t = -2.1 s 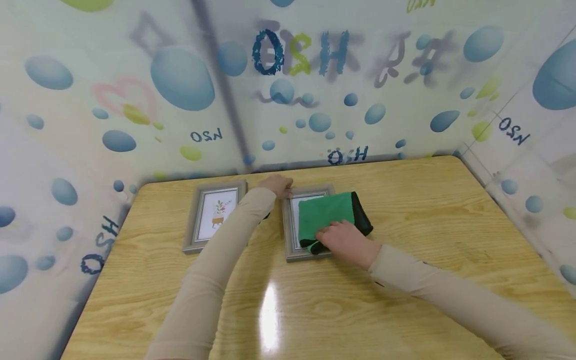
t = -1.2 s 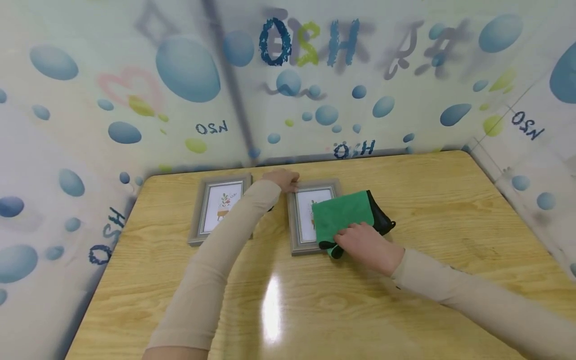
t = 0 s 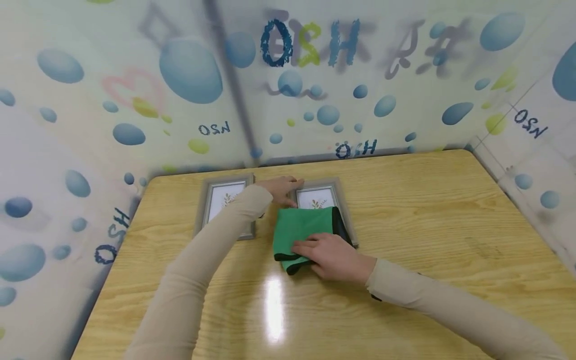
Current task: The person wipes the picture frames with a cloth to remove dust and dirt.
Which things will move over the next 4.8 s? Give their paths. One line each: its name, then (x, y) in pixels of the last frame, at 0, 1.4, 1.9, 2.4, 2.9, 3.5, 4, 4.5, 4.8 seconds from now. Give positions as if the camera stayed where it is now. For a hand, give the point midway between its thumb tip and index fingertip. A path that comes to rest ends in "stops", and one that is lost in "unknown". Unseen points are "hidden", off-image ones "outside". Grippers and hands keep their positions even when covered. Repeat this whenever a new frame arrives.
green cloth with black trim: (308, 235) (340, 242) (312, 248) (360, 239) (327, 235) (311, 198) (312, 201) (308, 236) (302, 227)
left hand: (297, 193) (296, 194) (296, 193) (297, 193) (296, 184) stops
right hand: (297, 255) (325, 261) (301, 268) (348, 257) (314, 253) (293, 210) (297, 215) (299, 262) (287, 251)

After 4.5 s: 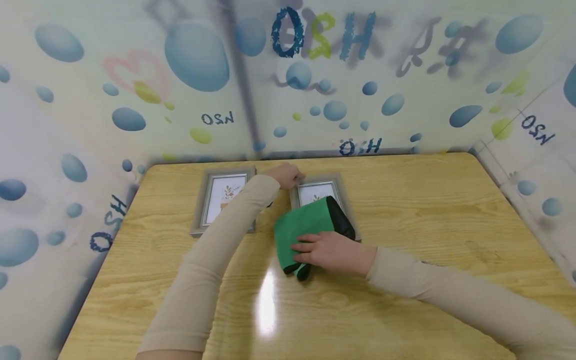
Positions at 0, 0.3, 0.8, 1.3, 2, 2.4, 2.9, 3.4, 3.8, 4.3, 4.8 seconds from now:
green cloth with black trim: (310, 232) (303, 223) (303, 195) (308, 232) (304, 216) (311, 226) (315, 204) (314, 201) (311, 182) (312, 194) (309, 176)
left hand: (299, 180) (297, 178) (291, 182) (298, 180) (298, 181) (295, 178) (274, 227) (299, 243) stops
right hand: (300, 258) (288, 247) (282, 214) (292, 256) (293, 235) (306, 243) (308, 218) (304, 212) (295, 192) (303, 207) (295, 184)

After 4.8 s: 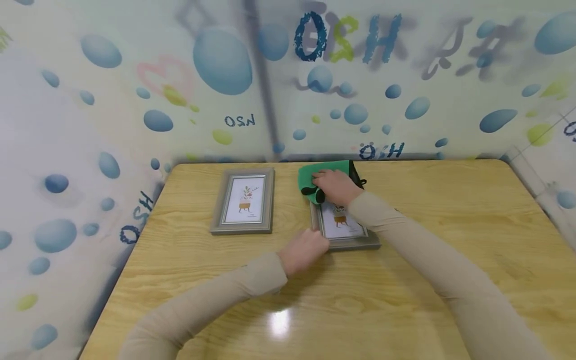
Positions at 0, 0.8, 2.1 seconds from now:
green cloth with black trim: (328, 179) (320, 189) (324, 207)
right hand: (313, 187) (313, 208) (318, 210)

